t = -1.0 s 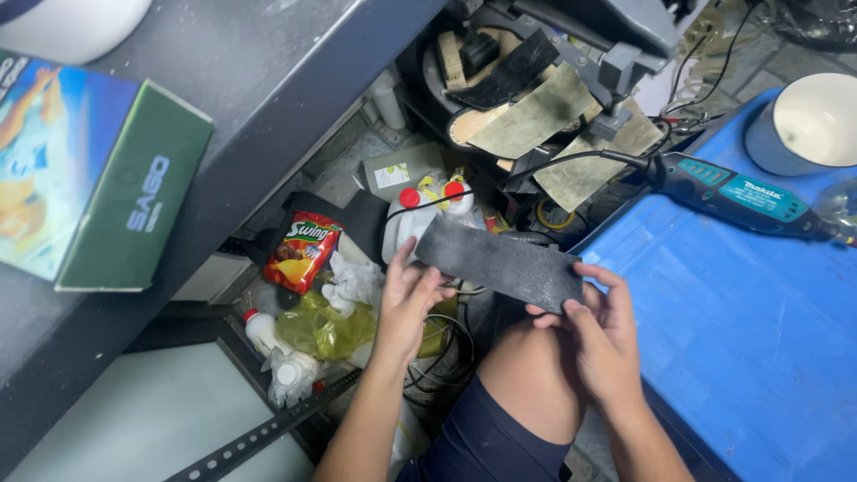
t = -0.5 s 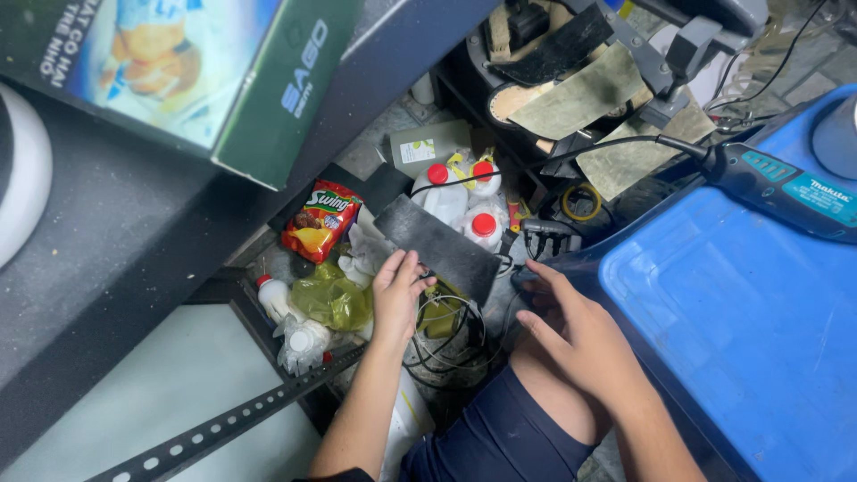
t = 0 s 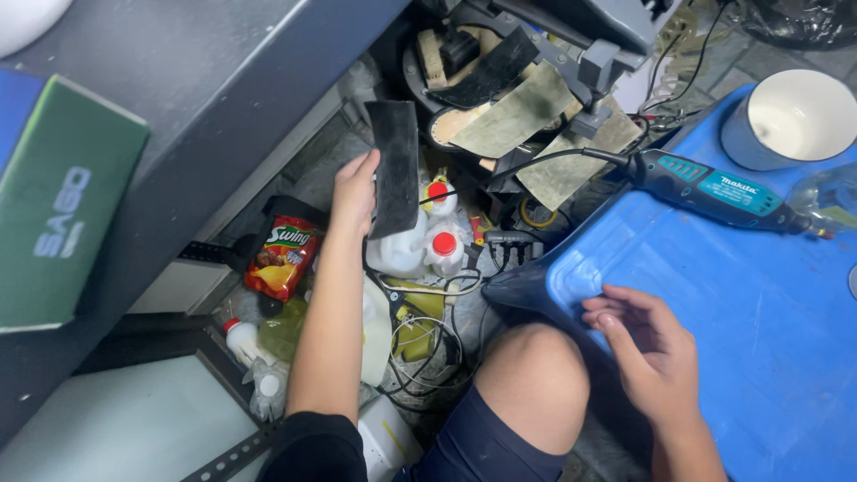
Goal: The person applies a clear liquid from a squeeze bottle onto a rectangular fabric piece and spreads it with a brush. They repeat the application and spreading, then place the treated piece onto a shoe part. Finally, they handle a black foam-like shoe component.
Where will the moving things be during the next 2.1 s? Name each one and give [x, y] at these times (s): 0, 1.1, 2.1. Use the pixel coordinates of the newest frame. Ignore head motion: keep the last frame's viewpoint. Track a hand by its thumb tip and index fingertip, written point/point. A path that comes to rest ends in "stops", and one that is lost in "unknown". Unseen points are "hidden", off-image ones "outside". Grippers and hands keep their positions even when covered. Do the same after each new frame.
dark gray rectangular sheet: [394, 166] [440, 81] [539, 104]
left hand: [375, 154]/[382, 151] [416, 97]/[404, 77] [528, 169]/[522, 157]
right hand: [604, 320]/[605, 290] [615, 329]/[611, 313] unknown

